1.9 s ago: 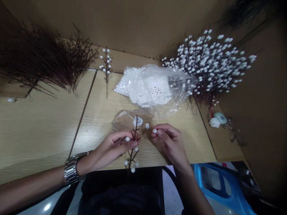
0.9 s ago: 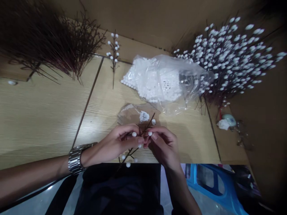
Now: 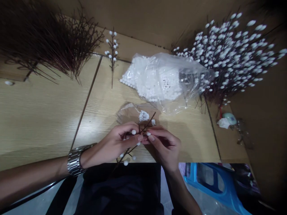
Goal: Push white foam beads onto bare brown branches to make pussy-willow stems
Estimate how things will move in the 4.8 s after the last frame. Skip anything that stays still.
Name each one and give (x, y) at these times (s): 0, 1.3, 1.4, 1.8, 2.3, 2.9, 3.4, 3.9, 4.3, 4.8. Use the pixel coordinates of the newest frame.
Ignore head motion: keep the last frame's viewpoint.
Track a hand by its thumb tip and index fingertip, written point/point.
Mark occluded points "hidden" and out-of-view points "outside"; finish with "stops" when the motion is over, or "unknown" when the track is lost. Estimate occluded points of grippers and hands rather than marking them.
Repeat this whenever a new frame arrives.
brown branch with white beads: (135, 145) (135, 143) (135, 142) (141, 146) (152, 156) (228, 176) (256, 195) (248, 184) (252, 190) (252, 193)
white foam bead: (148, 134) (147, 134) (147, 134) (151, 139) (161, 148) (236, 176) (247, 184) (255, 189) (259, 194) (259, 195)
crumpled white tissue: (224, 123) (224, 123) (224, 123) (224, 123) (224, 123) (224, 123) (224, 123) (228, 123) (228, 127) (228, 127)
left hand: (143, 136)/(143, 139) (144, 136)/(144, 141) (144, 136)/(144, 142) (146, 140)/(143, 144) (152, 148)/(147, 153) (227, 144)/(228, 125) (236, 120)/(245, 120) (236, 123)/(243, 124) (245, 128)/(249, 124) outside
right hand: (148, 137)/(150, 133) (146, 137)/(147, 132) (148, 138)/(149, 130) (163, 117)/(161, 117) (167, 126)/(163, 125) (243, 167)/(241, 170) (272, 194)/(264, 192) (265, 187)/(257, 186) (267, 190)/(259, 190) (265, 187)/(260, 188)

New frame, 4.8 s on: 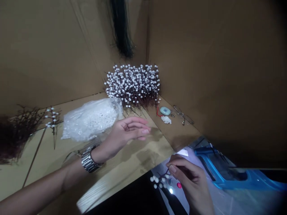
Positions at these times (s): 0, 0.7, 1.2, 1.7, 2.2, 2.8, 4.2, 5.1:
brown branch with white beads: (161, 179) outside outside outside outside outside (57, 209) (65, 185)
white foam bead: (167, 176) (120, 205) outside outside outside outside (65, 198) (71, 168)
left hand: (148, 132)/(148, 124) (28, 206)/(26, 210) outside outside outside outside (67, 213)/(73, 194) (66, 174)/(70, 177)
right hand: (169, 166)/(168, 169) (110, 196)/(107, 203) outside outside (77, 212)/outside (83, 203)/(77, 211) (54, 183)/(56, 185) (94, 124)/(95, 127)

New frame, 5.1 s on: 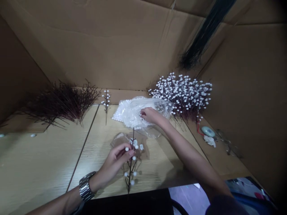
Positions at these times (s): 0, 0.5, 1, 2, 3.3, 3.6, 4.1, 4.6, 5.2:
brown branch with white beads: (132, 159) (129, 155) (128, 165) (120, 167) (147, 154) (145, 155) (143, 157) (143, 158) (145, 158)
white foam bead: (136, 147) (130, 142) hidden hidden (149, 146) (146, 145) (144, 148) (146, 148) (147, 148)
white foam bead: hidden (147, 118) (154, 143) hidden hidden hidden hidden hidden hidden
left hand: (134, 150)/(134, 154) (127, 147)/(129, 148) (127, 166)/(129, 167) (124, 175)/(128, 150) (123, 158)/(127, 158) (119, 147)/(117, 161) (125, 151)/(124, 147) (126, 153)/(125, 155) (126, 146)/(131, 155)
right hand: (142, 116)/(143, 119) (149, 119)/(146, 122) (150, 147)/(148, 149) (136, 174)/(137, 177) (155, 161)/(156, 166) (152, 159)/(152, 163) (149, 162)/(151, 165) stops

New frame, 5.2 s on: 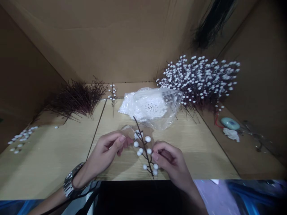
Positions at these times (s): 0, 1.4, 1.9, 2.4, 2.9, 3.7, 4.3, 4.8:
brown branch with white beads: (146, 149) (137, 156) (138, 157) (138, 158) (138, 153) (135, 153) (137, 154) (135, 156)
white foam bead: (148, 139) (142, 155) (143, 156) (142, 157) (142, 146) (140, 146) stops
white foam bead: hidden (151, 134) (148, 135) (148, 136) (152, 134) (146, 142) (136, 130) (134, 128)
left hand: (126, 137)/(131, 146) (136, 148)/(136, 152) (139, 150)/(139, 154) (139, 151)/(140, 154) (137, 142)/(140, 146) (136, 142)/(136, 147) (137, 144)/(134, 150) (135, 146)/(133, 151)
right hand: (151, 154)/(153, 157) (152, 135)/(148, 136) (152, 135)/(146, 134) (152, 135)/(146, 135) (152, 135)/(151, 132) (147, 144)/(145, 141) (137, 131)/(135, 130) (135, 129)/(132, 127)

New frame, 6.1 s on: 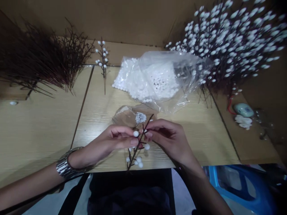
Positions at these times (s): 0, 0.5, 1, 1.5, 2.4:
brown branch with white beads: (139, 143) (137, 145) (137, 144) (136, 145) (133, 147)
white foam bead: (146, 131) (142, 131) (141, 132) (141, 132) (138, 135)
right hand: (145, 135)/(145, 129) (144, 135)/(144, 130) (143, 136)/(142, 130) (143, 136)/(142, 130) (141, 137)/(140, 136)

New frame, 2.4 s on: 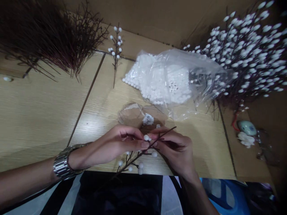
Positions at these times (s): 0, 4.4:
brown branch with white beads: (143, 152) (150, 160)
white foam bead: (155, 154) (158, 170)
white foam bead: (150, 139) (152, 152)
left hand: (151, 144)/(149, 148) (152, 156)/(144, 160)
right hand: (151, 142)/(153, 141) (168, 120)/(163, 118)

